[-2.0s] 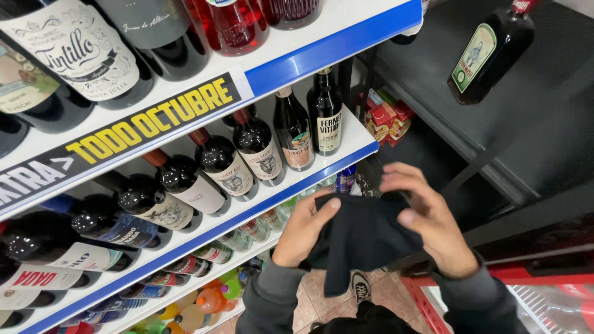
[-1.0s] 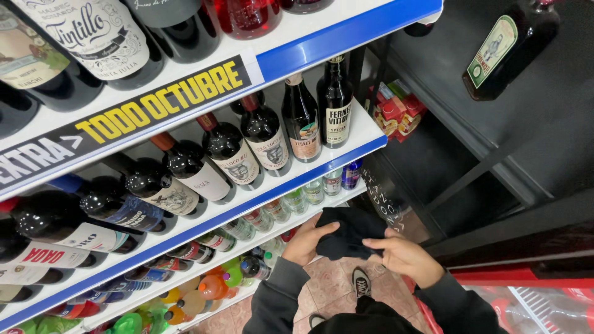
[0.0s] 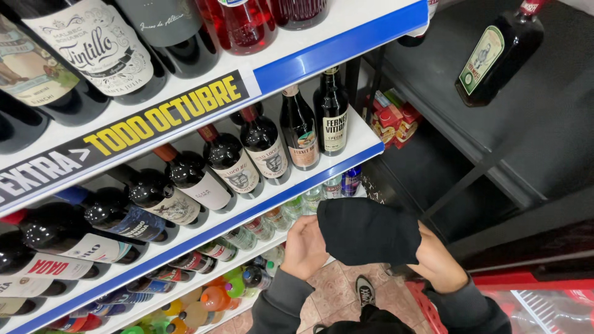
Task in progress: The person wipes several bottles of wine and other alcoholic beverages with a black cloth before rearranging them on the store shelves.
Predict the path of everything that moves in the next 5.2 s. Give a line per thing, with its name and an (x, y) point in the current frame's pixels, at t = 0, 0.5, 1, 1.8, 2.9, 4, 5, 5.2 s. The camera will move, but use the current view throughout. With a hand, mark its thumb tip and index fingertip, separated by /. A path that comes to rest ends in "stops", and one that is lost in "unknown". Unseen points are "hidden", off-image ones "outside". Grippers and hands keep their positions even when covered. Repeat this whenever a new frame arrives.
black cloth: (368, 231) (370, 245) (386, 203) (373, 186) (369, 180) (372, 229) (362, 251) (365, 251)
Carpano Rosso bottle: (418, 31) (418, 31) (418, 31) outside (457, 5) (348, 278) (328, 292) (331, 287)
left hand: (314, 215)/(336, 209) (361, 225)/(366, 210) (375, 194)/(379, 179) (363, 176)/(357, 171) (362, 172)/(366, 165) (329, 267)/(356, 231) (302, 285)/(330, 247) (306, 282)/(335, 247)
right hand: (403, 224)/(393, 211) (417, 226)/(367, 222) (398, 186)/(381, 181) outside (437, 3)/(448, 8) (350, 279)/(348, 247) (377, 248)/(341, 240) (371, 245)/(341, 247)

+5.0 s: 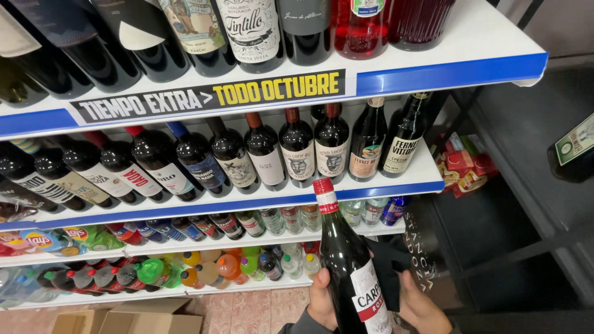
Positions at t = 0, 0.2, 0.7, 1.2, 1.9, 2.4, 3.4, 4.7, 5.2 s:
black cloth: (390, 267) (393, 269) (399, 265) (453, 244) (383, 255) (384, 250) (360, 286) (342, 307) (371, 311)
Carpano Rosso bottle: (353, 278) (357, 277) (356, 276) (365, 272) (371, 277) (373, 282) (357, 273) (319, 236) (322, 253)
left hand: (325, 272)/(361, 251) (329, 271)/(365, 253) (324, 274)/(364, 253) (335, 267)/(379, 255) (373, 269)/(378, 255) (354, 269)/(390, 271) (338, 246)/(372, 267) (290, 224)/(332, 225) (289, 248)/(335, 232)
right hand: (406, 270)/(371, 252) (399, 267)/(368, 259) (426, 248)/(412, 233) (458, 284)/(438, 273) (351, 223)/(349, 222) (357, 233)/(348, 214) (351, 286)/(337, 246) outside/(332, 310) (357, 301)/(348, 272)

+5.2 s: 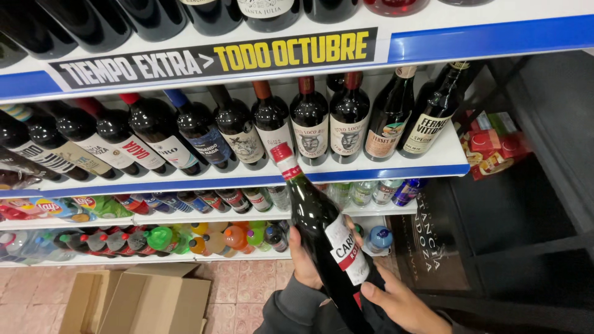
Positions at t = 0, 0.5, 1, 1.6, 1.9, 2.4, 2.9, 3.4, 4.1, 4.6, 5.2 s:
black cloth: (376, 295) (375, 304) (368, 247) (352, 210) (378, 238) (378, 242) (366, 182) (351, 214) (343, 197) (360, 187) (371, 193)
Carpano Rosso bottle: (329, 241) (344, 255) (354, 257) (364, 264) (353, 254) (346, 222) (351, 228) (317, 220) (319, 232) (341, 237) (421, 216)
left hand: (294, 229)/(343, 214) (332, 262)/(334, 225) (346, 261)/(357, 226) (342, 270)/(396, 276) (336, 257)/(365, 251) (329, 217)/(355, 204) (349, 225)/(354, 199) (301, 208)/(331, 199) (302, 232)/(341, 212) (322, 258)/(357, 209) (387, 237)/(376, 195)
right hand: (363, 286)/(354, 254) (352, 306)/(360, 256) (353, 253)/(367, 196) (350, 199)/(328, 188) (363, 254)/(374, 208) (364, 257)/(374, 209) (371, 126)/(343, 137) (361, 192)/(345, 173) (373, 226)/(382, 218) (332, 288)/(349, 215) (392, 253)/(414, 214)

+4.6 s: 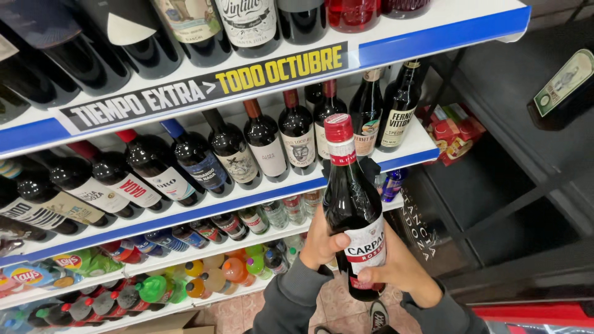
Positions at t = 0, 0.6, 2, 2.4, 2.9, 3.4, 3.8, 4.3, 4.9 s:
black cloth: (366, 171) (370, 182) (396, 176) (392, 179) (394, 180) (392, 184) (394, 183) (396, 148) (393, 144)
Carpano Rosso bottle: (355, 223) (421, 194) (450, 121) (445, 106) (441, 100) (434, 98) (435, 98) (435, 100) (427, 104)
left hand: (349, 235)/(365, 194) (395, 214)/(374, 184) (424, 196)/(398, 178) (414, 193)/(397, 180) (413, 193)/(399, 179) (409, 195)/(396, 184) (401, 190)/(394, 196) (406, 148)/(399, 146) (412, 77)/(382, 68)
right hand: (357, 271)/(354, 207) (399, 235)/(408, 198) (431, 143)/(438, 105) (432, 121)/(431, 92) (427, 108)/(431, 77) (421, 113)/(427, 77) (424, 116)/(426, 80) (419, 138)/(431, 96) (413, 144)/(421, 106)

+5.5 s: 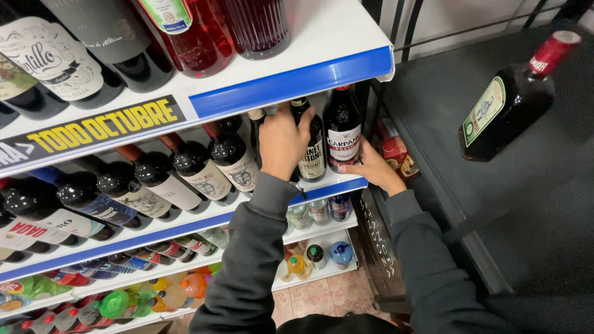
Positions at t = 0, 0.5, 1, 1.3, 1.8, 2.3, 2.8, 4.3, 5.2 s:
black cloth: (297, 180) (295, 182) (300, 182) (322, 234) (343, 235) (343, 235) (342, 241) (355, 241) (355, 234)
left hand: (312, 109)/(288, 105) (315, 111)/(287, 106) (322, 165)/(305, 147) (327, 210)/(328, 208) (343, 208)/(356, 199) (331, 226)/(343, 216) (321, 211)/(330, 205) (328, 222)/(332, 226) (326, 227)/(330, 183)
right hand: (339, 174)/(349, 132) (336, 174)/(350, 132) (340, 179)/(364, 131) (369, 186)/(377, 164) (349, 242)/(350, 230) (358, 242)/(370, 229) (382, 247)/(378, 258) (405, 254)/(377, 251) (377, 256)/(425, 222)

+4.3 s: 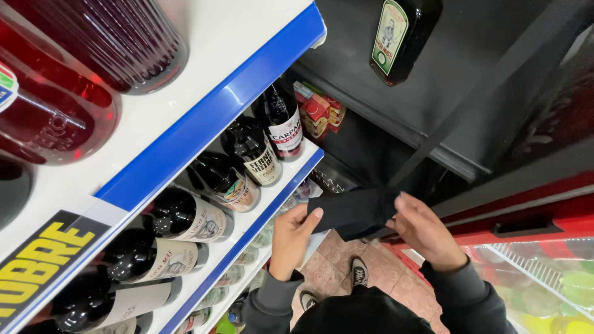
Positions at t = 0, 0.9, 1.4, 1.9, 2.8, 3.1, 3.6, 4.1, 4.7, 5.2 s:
black cloth: (353, 212) (348, 207) (350, 219) (354, 226) (354, 271) (358, 254) (398, 212) (422, 199) (427, 181) (466, 138)
square dark liqueur bottle with green label: (405, 33) (405, 33) (405, 33) (405, 33) (405, 33) (405, 33) (405, 33) (410, 28) (400, 23) (400, 86)
left hand: (320, 212)/(324, 213) (320, 218)/(296, 175) (335, 228)/(318, 191) (332, 243)/(332, 211) (332, 247)/(330, 248) (337, 232)/(334, 221) (381, 89)/(370, 74) (440, 49)/outside (438, 36)/outside (436, 99)/(392, 52)
right hand: (399, 196)/(374, 209) (380, 213)/(397, 159) (365, 220)/(378, 182) (371, 237)/(366, 209) (384, 225)/(348, 230) (396, 229)/(358, 229) (450, 212)/(433, 205) (471, 201)/(454, 187) (472, 182)/(452, 170) (508, 158)/(468, 121)

